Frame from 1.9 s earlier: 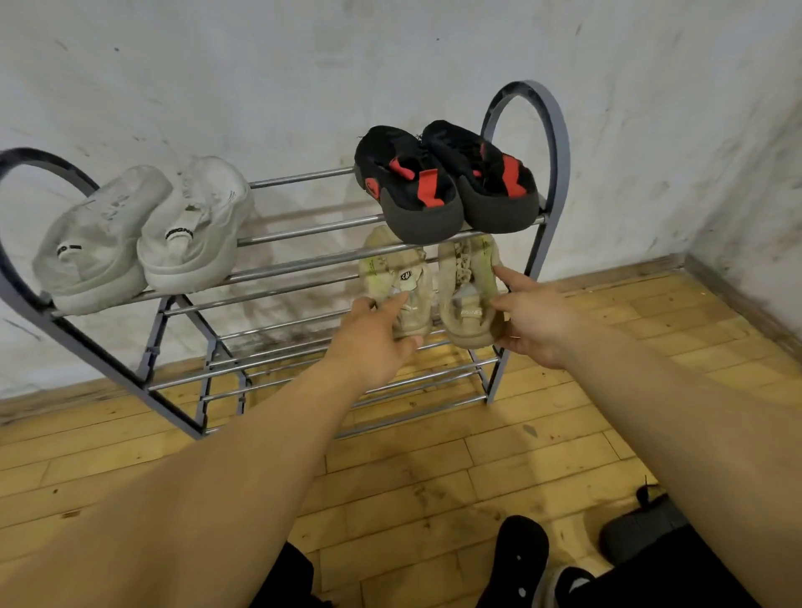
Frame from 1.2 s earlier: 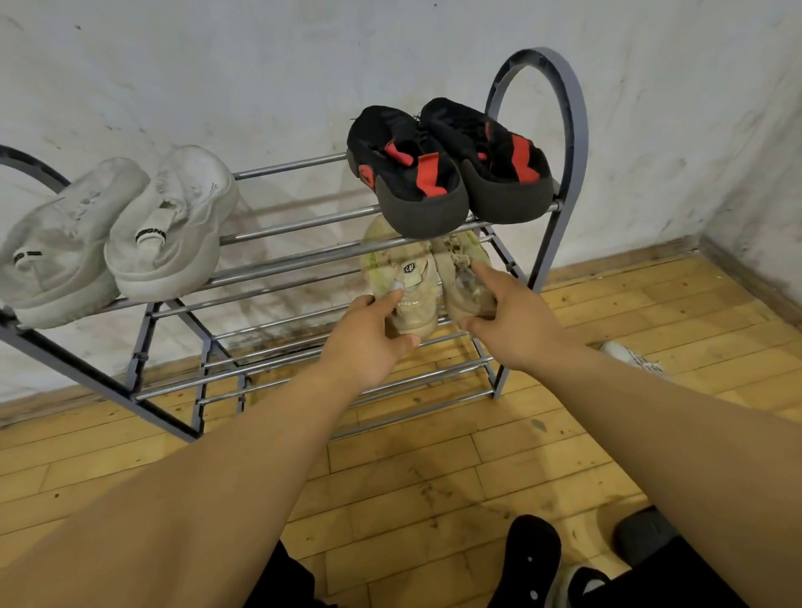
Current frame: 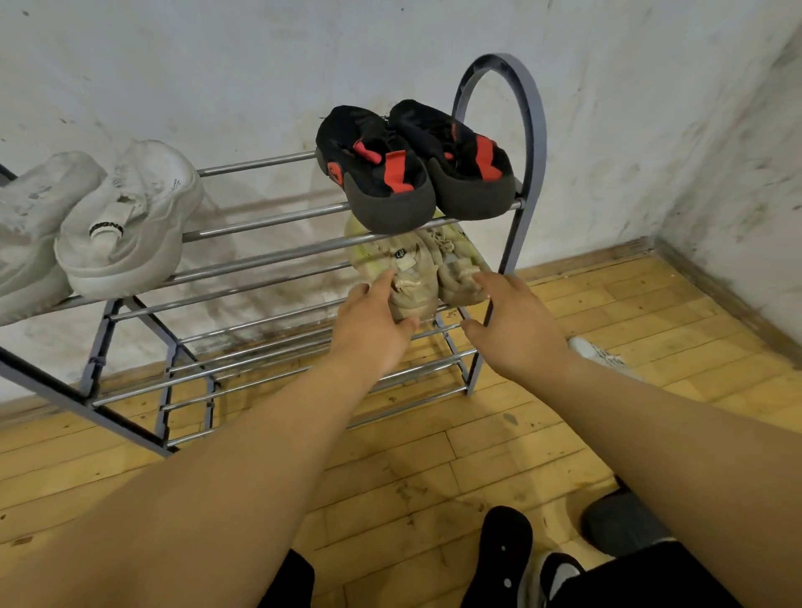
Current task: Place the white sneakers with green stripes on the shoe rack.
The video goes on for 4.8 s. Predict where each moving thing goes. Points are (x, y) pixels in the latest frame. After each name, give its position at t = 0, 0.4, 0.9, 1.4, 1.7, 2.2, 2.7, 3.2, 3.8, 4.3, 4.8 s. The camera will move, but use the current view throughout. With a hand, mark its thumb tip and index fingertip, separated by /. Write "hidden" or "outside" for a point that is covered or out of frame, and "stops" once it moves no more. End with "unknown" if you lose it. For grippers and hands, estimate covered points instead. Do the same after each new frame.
white sneaker with green stripes: (501, 562) (501, 562) (501, 562) (481, 604) outside (448, 587) (476, 521) (574, 454) (572, 416) (539, 426) (343, 581)
white sneaker with green stripes: (601, 359) (601, 359) (601, 359) (601, 359) (601, 359) (601, 359) (601, 359) (601, 359) (615, 375) (613, 403) (515, 468)
left hand: (416, 317)/(389, 266) (428, 501)/(409, 425) outside/(453, 593) (498, 577)/(462, 535) outside/(466, 552) (460, 594)/(435, 529) (486, 522)/(462, 459) (609, 509)/(541, 393) (575, 463)/(535, 382) (543, 479)/(506, 392) (358, 592)/(367, 414)
right hand: (466, 316)/(474, 271) (496, 489)/(501, 440) (493, 538)/(498, 486) (494, 517)/(495, 488) (499, 527)/(499, 495) (482, 511)/(484, 479) (488, 431)/(481, 426) (563, 362)/(561, 337) (628, 411)/(662, 380) (605, 422)/(632, 396) (540, 496)/(504, 428)

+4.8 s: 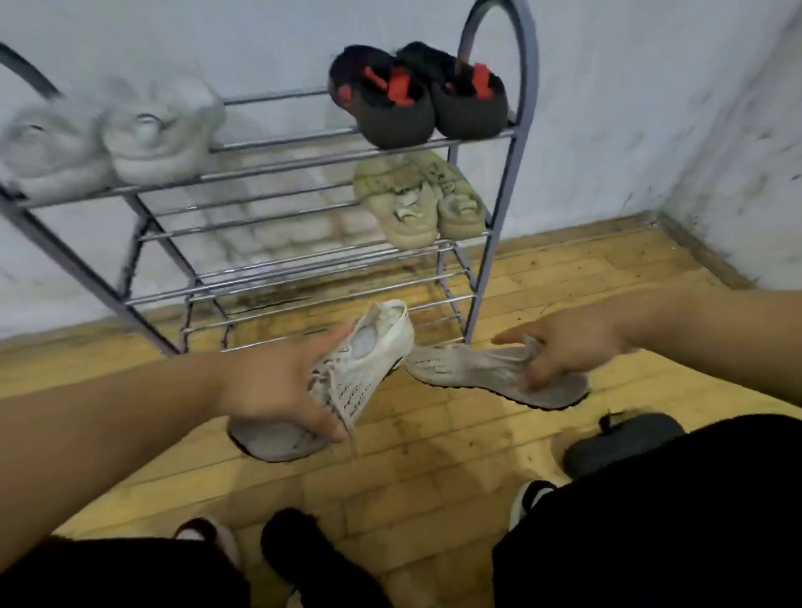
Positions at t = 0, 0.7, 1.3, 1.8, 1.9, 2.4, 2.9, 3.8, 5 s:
white sneaker with green stripes: (336, 382) (66, 362) (93, 329) (111, 345) (143, 341) (279, 319) (375, 259) (335, 296) (165, 261)
white sneaker with green stripes: (495, 374) (272, 265) (235, 234) (240, 230) (240, 230) (240, 230) (240, 230) (240, 230) (245, 242)
left hand: (349, 439)/(364, 311) (75, 424)/(82, 289) (91, 379)/(108, 269) (66, 411)/(135, 279) (98, 412)/(169, 279) (244, 402)/(295, 263) (348, 247)/(305, 212) (305, 280)/(300, 227) (163, 277)/(126, 232)
right hand: (513, 384)/(488, 340) (261, 295)/(283, 242) (202, 248)/(249, 205) (216, 299)/(223, 229) (225, 286)/(240, 224) (351, 225)/(343, 243) (421, 207)/(438, 180) (363, 294)/(353, 232) (226, 282)/(230, 228)

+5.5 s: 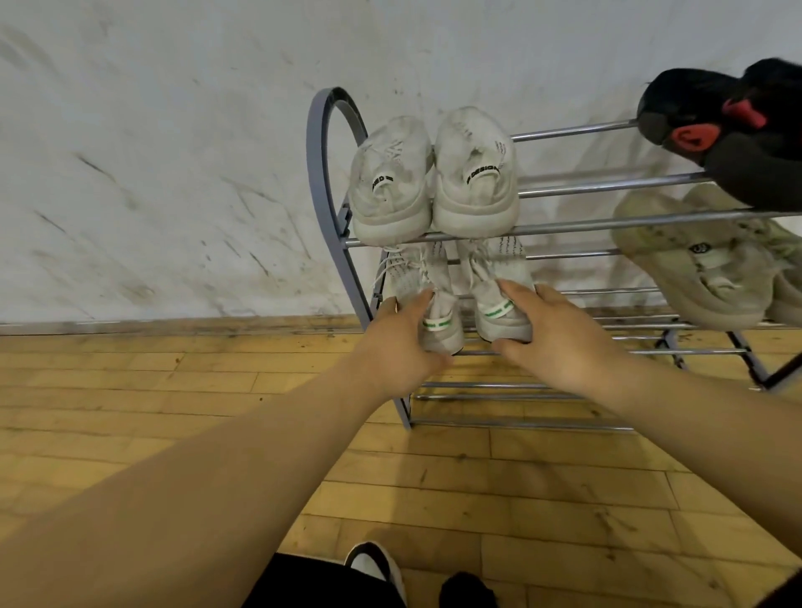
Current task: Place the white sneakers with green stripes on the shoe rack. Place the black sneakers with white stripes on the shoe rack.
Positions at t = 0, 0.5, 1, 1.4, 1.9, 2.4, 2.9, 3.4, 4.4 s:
white sneaker with green stripes: (422, 295) (413, 285) stops
white sneaker with green stripes: (499, 288) (482, 286) (470, 285) stops
black sneaker with white stripes: (467, 593) (467, 593) (467, 593) (467, 593) outside (576, 549) (768, 468) outside outside
left hand: (455, 356)/(427, 284) (424, 332)/(414, 282) (416, 328)/(399, 273) (499, 465)/(482, 381) outside/(491, 576) (553, 518)/(513, 444) outside/(794, 381) outside outside
right hand: (493, 339)/(501, 273) (471, 335)/(485, 276) (459, 331)/(479, 270) (558, 512)/(539, 438) outside (619, 590)/(605, 510) outside outside unknown

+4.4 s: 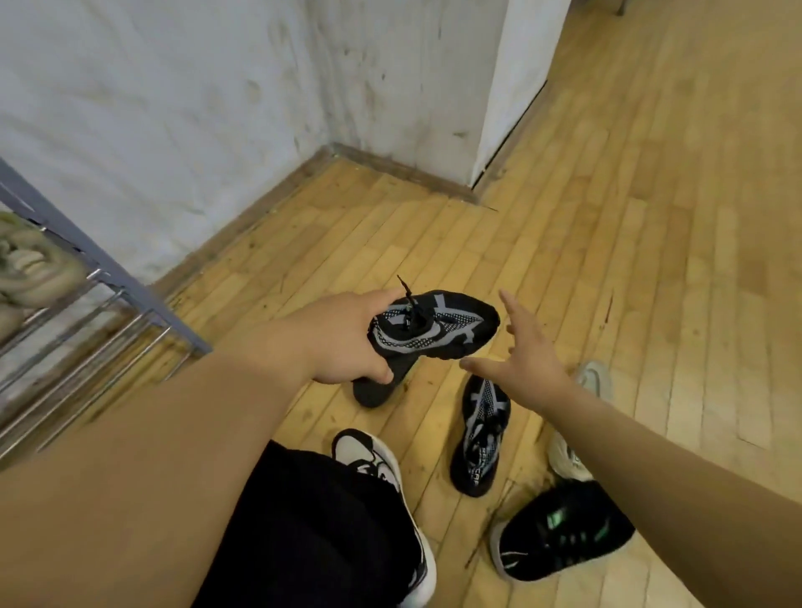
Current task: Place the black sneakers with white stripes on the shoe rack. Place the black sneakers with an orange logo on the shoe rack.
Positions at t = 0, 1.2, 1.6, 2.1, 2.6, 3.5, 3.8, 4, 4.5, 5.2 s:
black sneaker with white stripes: (420, 326) outside hidden outside outside outside outside outside outside outside
black sneaker with white stripes: (480, 432) outside hidden outside outside outside outside outside outside outside
left hand: (385, 376)/(399, 283) outside unknown
right hand: (459, 364)/(500, 292) (79, 138)/outside unknown

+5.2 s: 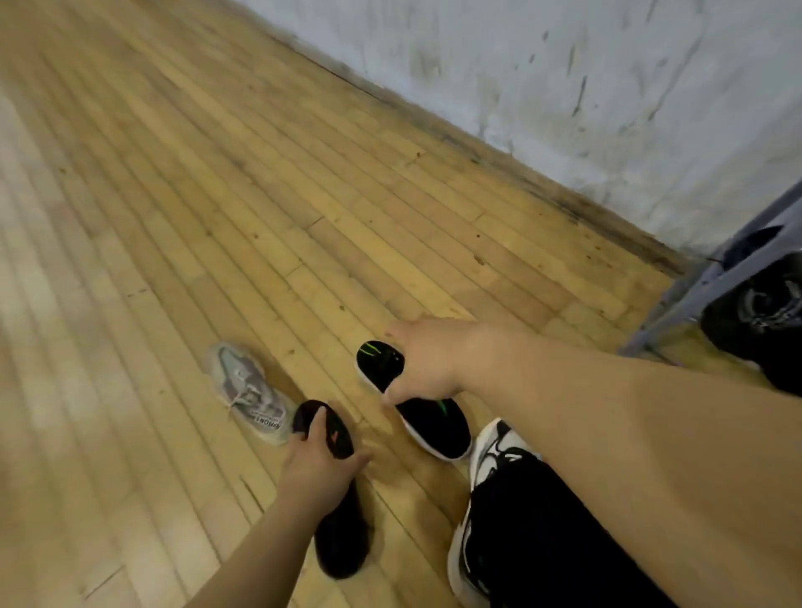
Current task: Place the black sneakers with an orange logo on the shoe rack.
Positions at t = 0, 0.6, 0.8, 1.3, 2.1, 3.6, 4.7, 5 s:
black sneaker with orange logo: (332, 489) (348, 432) (360, 322) hidden hidden outside hidden hidden
left hand: (372, 444)/(316, 405) (375, 424)/(316, 393) (374, 292)/(323, 276) unknown
right hand: (384, 403)/(387, 332) (385, 402)/(391, 333) (375, 361)/(373, 258) unknown

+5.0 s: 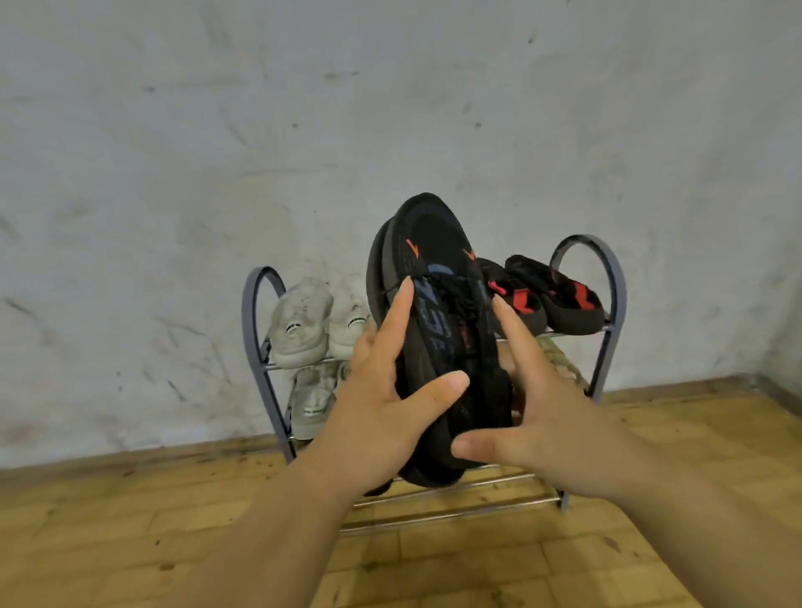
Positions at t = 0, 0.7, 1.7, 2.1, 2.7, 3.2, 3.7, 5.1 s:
black sneaker with orange logo: (391, 345) (437, 429) (511, 301) (503, 370) (538, 489) (524, 443) (530, 444) (542, 433)
black sneaker with orange logo: (445, 326) (414, 312) (376, 356) (369, 524) (419, 518) (478, 439) (471, 450) (493, 422)
left hand: (472, 371)/(406, 271) (400, 334)/(385, 266) (355, 396)/(359, 312) (359, 540)/(401, 468) (428, 526)/(430, 474) (474, 441)/(463, 416) (504, 511)/(474, 446) (510, 469)/(499, 428)
right hand: (458, 445)/(497, 287) (460, 418)/(458, 314) (542, 372)/(543, 279) (575, 427)/(531, 344) (568, 522)/(541, 469) (535, 454)/(532, 422) (527, 486)/(535, 435) (541, 459)/(546, 421)

